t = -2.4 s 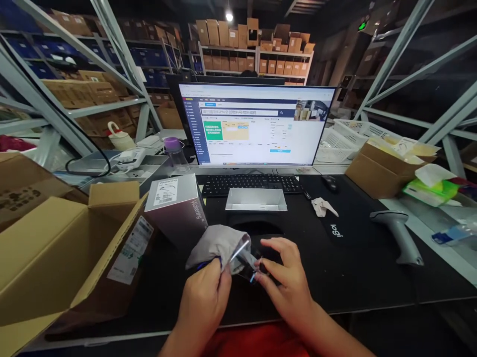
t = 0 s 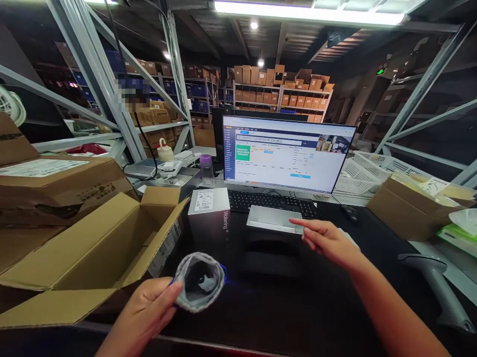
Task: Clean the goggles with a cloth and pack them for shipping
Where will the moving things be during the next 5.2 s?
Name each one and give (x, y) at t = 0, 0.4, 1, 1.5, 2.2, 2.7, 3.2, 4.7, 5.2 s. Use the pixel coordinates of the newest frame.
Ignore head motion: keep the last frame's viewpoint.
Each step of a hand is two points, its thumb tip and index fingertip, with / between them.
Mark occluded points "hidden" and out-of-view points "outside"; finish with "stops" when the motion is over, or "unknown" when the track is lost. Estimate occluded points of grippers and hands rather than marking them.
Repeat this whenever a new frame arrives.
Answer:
gray drawstring pouch: (200, 281) (216, 275) (258, 286) (272, 296) (305, 250) (259, 276) (262, 278) hidden hidden
sports goggles: (201, 280) (217, 271) hidden hidden hidden hidden hidden hidden hidden
black zippered goggles case: (270, 260) (270, 260) (270, 260) (270, 260) (270, 260) (271, 270) (271, 275) hidden hidden
left hand: (188, 276)/(176, 311) (196, 274)/(182, 310) (231, 309)/(217, 306) (242, 315)/(240, 311) (246, 295)/(260, 293) (248, 304)/(255, 295) (249, 306)/(257, 298) unknown
right hand: (296, 235)/(282, 225) (238, 278)/(226, 252) (333, 252)/(327, 248) (256, 319)/(244, 282) (297, 258)/(308, 232) (276, 273)/(266, 264) (274, 301)/(263, 265) (284, 245)/(275, 245) (285, 237)/(280, 231)

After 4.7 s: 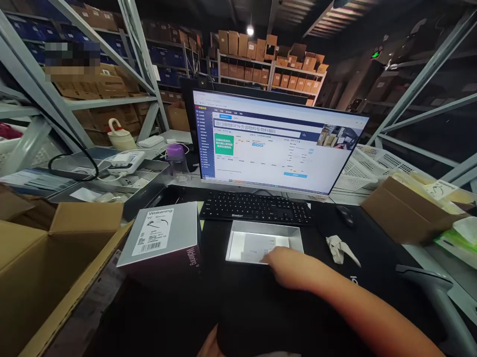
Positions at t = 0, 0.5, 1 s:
right hand: (277, 273)/(265, 270) (279, 265)/(271, 254) unknown

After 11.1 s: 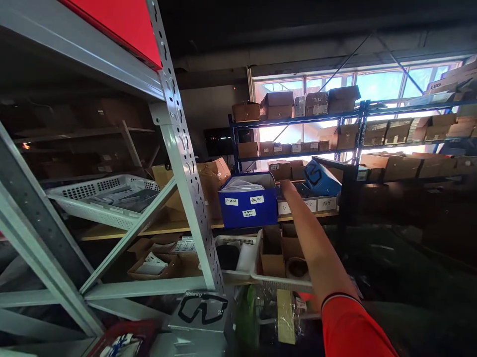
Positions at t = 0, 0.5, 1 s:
clear eyeglass insert frame: hidden (279, 190) (235, 345)

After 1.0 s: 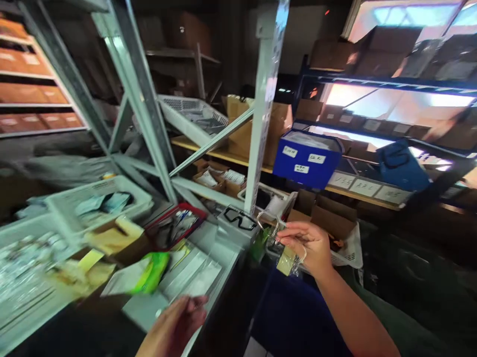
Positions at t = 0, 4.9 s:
clear eyeglass insert frame: (280, 238) outside
left hand: (194, 291)/(194, 305) outside
right hand: (280, 240)/(284, 229) (197, 301)/(192, 292)

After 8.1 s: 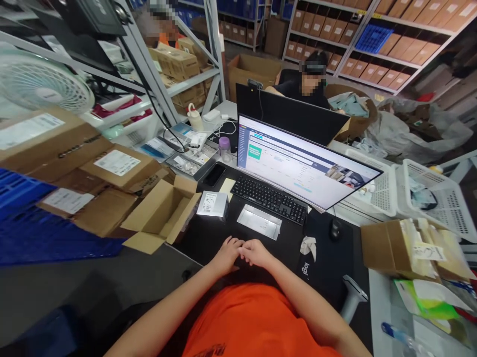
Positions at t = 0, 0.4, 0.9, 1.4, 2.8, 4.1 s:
black zippered goggles case: (242, 256) (248, 248) (284, 283) (283, 260) (264, 226) (302, 289)
white inner box tray: (259, 222) (259, 222) (259, 222) (259, 222) (264, 227) (303, 292)
printed goggles box sleeve: (213, 205) (213, 205) (213, 205) (213, 205) (211, 206) (245, 246)
left hand: (244, 268)/(247, 248) (245, 271)/(234, 234) (264, 309)/(278, 257) (259, 271)/(280, 243) (236, 218)/(221, 203) (238, 240)/(238, 230)
right hand: (234, 249)/(243, 261) (256, 275)/(261, 286) (308, 239)/(309, 255) (292, 267)/(296, 239) (282, 232)/(283, 227) (320, 321)/(320, 280)

